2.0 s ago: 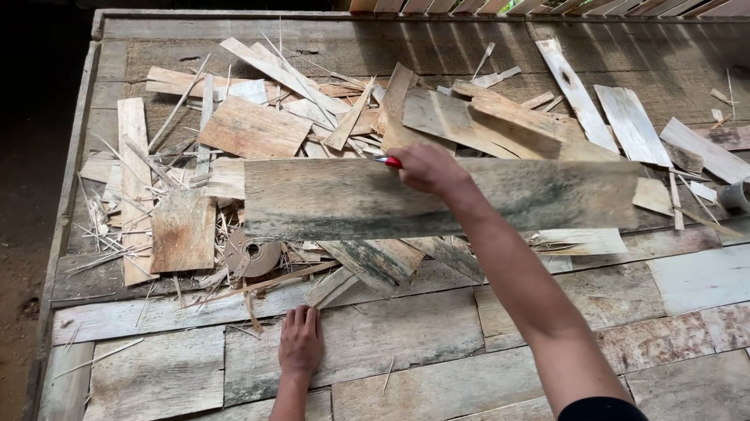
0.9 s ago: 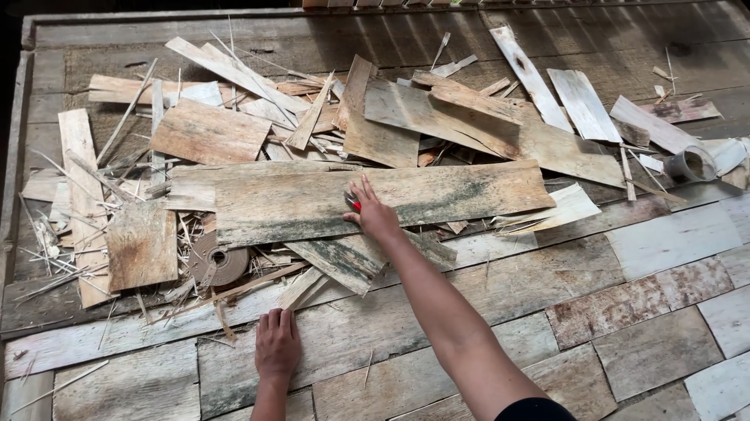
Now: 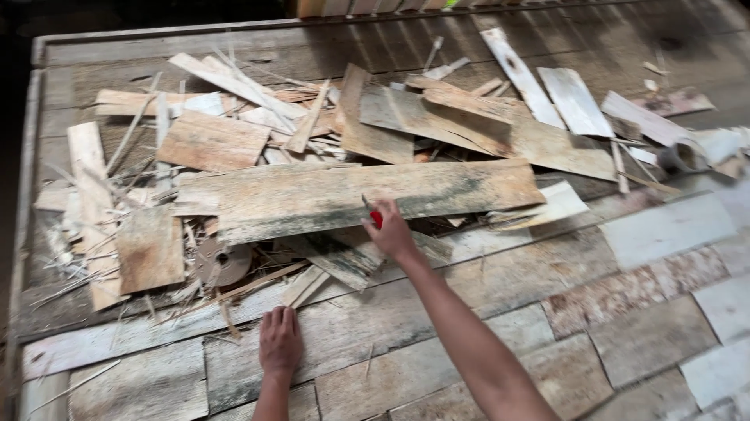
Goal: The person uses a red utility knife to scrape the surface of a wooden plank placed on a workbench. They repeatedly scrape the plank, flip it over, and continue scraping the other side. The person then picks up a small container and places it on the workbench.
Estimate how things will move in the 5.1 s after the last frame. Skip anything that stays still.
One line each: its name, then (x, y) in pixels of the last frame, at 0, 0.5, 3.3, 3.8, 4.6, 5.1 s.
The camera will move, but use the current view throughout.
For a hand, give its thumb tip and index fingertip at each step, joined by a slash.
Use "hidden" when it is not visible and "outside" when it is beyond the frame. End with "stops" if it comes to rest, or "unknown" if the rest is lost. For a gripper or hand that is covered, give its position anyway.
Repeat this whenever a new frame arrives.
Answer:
red utility knife: (374, 215) outside outside (734, 174) (692, 123) outside
long green-stained veneer plank: (377, 198) (403, 196) stops
pale pinkish veneer strip: (647, 120) (647, 120) (647, 120) (647, 120) (652, 117) (726, 83)
left hand: (296, 315)/(294, 313) (315, 354)/(307, 332) (629, 339)/(628, 297) (613, 320)/(593, 293) (589, 311)/(585, 298) (637, 325)/(599, 298)
right hand: (361, 220)/(368, 209) outside (746, 401)/(739, 400) (726, 177)/(720, 182) (680, 134)/(684, 131) (744, 119)/(743, 119)

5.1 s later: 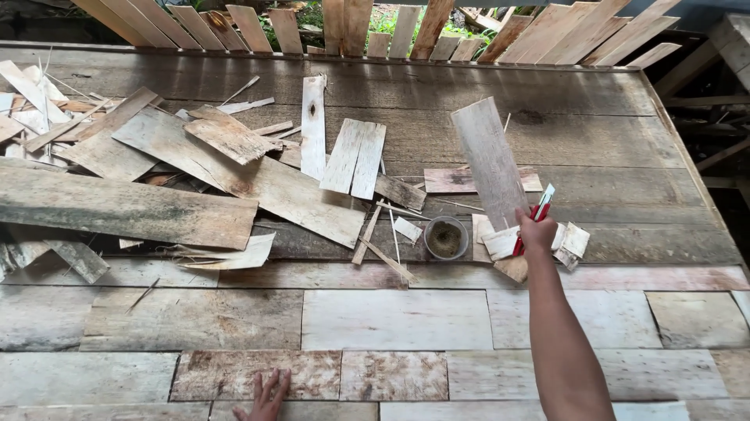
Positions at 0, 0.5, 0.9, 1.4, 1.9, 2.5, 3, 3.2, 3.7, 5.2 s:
red utility knife: (534, 219) (458, 371) outside outside outside outside outside outside outside (4, 333)
pale pinkish veneer strip: (491, 163) (391, 305) outside outside outside outside outside outside outside (80, 229)
left hand: (307, 416)/(289, 371) (314, 413)/(293, 374) outside outside outside outside outside outside outside outside
right hand: (518, 208)/(524, 209) (436, 362)/(442, 358) outside outside outside outside outside outside outside (2, 309)/(18, 313)

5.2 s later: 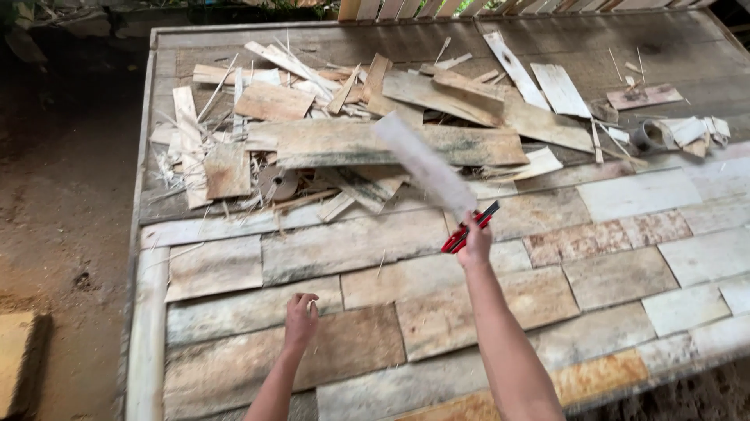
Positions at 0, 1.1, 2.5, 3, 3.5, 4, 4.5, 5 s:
red utility knife: (470, 229) (436, 115) (409, 128) (383, 145) (438, 122) (374, 140) (381, 130) (400, 126)
long green-stained veneer plank: (401, 145) (405, 109) (375, 59) stops
pale pinkish veneer strip: (427, 166) (476, 109) stops
tan rectangular veneer piece: hidden hidden hidden hidden hidden (353, 126) (345, 118) (350, 109)
long pale veneer sheet with notch: (267, 134) (267, 134) (358, 51) (342, 41) stops
narrow dark-stained veneer strip: hidden (415, 173) (415, 173) (367, 147) (413, 121) (403, 123) stops
short green-stained veneer piece: (366, 187) (366, 187) (366, 187) (366, 187) (366, 187) (366, 187) (366, 187) (372, 173)
left hand: (314, 303)/(318, 299) (335, 248)/(333, 230) stops
right hand: (468, 211)/(472, 214) (436, 111)/(433, 114) (403, 108)/(406, 116) (370, 139)/(374, 142) (424, 120)/(430, 117) (374, 152)/(370, 147) (366, 135)/(383, 132) (381, 119)/(389, 117)

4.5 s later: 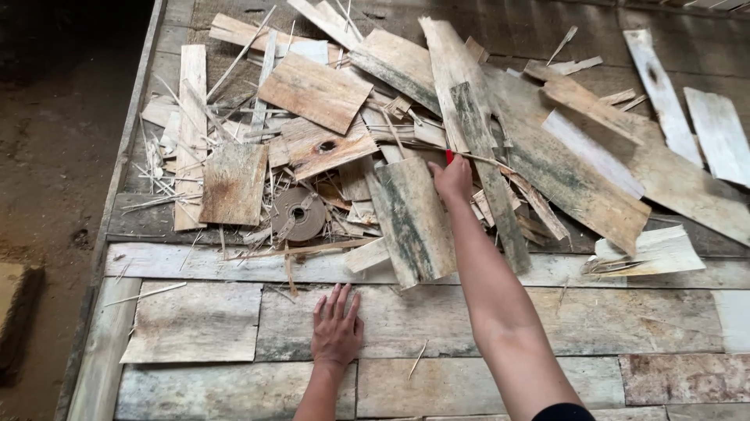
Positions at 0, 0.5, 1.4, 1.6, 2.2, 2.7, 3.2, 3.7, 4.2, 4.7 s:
red utility knife: (450, 158) (485, 171) (598, 44) (640, 22) outside outside (624, 298) outside outside outside
tan rectangular veneer piece: (404, 131) (417, 130) (478, 78) (504, 50) (714, 42) (651, 129) (479, 268) outside outside outside
short green-stained veneer piece: (412, 222) (428, 230) (433, 234) stops
left hand: (358, 317)/(359, 293) (359, 316)/(360, 293) (360, 315)/(360, 292) (360, 314)/(361, 289) (358, 315)/(360, 293) (359, 316)/(358, 291) (315, 318)/(331, 309) outside outside outside
right hand: (429, 162)/(452, 160) (460, 156)/(472, 152) (568, 18)/(583, 21) (601, 2)/outside outside outside (601, 274)/(606, 277) outside outside outside

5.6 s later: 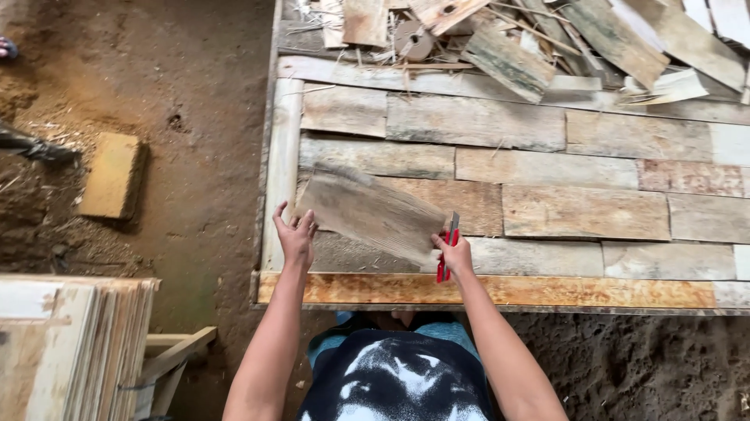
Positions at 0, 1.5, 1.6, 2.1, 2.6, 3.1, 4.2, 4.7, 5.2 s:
red utility knife: (448, 246) (468, 112) (466, 113) (461, 119) (467, 134) (468, 131) (469, 153) (473, 162) (477, 173)
tan rectangular veneer piece: (371, 214) (453, 170) (451, 170) (449, 172) (451, 171) (449, 170) stops
left hand: (311, 213)/(285, 203) (451, 148)/(449, 124) (451, 149)/(448, 125) (449, 156)/(447, 128) (451, 149)/(448, 125) (452, 159)/(449, 131) (451, 178)/(455, 152) stops
right hand: (431, 235)/(440, 232) (466, 123)/(468, 126) (464, 123)/(465, 126) (457, 131)/(461, 133) (465, 146)/(468, 149) (465, 139)/(468, 143) (467, 163)/(471, 165) (469, 176)/(474, 175) (474, 186)/(478, 185)

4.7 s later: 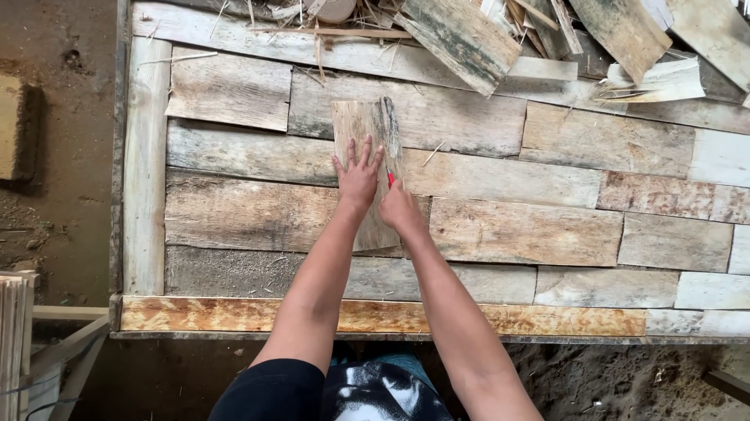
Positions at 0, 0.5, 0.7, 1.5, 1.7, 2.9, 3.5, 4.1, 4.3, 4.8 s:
red utility knife: (391, 179) (393, 194) (394, 200) (395, 207) (395, 209) (400, 261) (403, 268) (414, 203) (415, 202) (529, 103)
thin veneer offcut with dark end: hidden hidden hidden hidden hidden hidden hidden (397, 173) (404, 167) (494, 19)
left hand: (375, 183)/(381, 151) (375, 181)/(381, 149) (376, 180)/(382, 149) (374, 188)/(396, 168) (374, 185)/(396, 166) (375, 189)/(395, 166) (376, 192)/(395, 168) (389, 184)/(378, 157) stops
right hand: (382, 200)/(393, 194) (385, 213)/(395, 207) (384, 218)/(395, 213) (385, 228)/(396, 221) (387, 230)/(396, 222) (390, 281)/(397, 271) (395, 292)/(398, 282) (394, 214)/(409, 206) (398, 213)/(408, 206) (513, 98)/(509, 106)

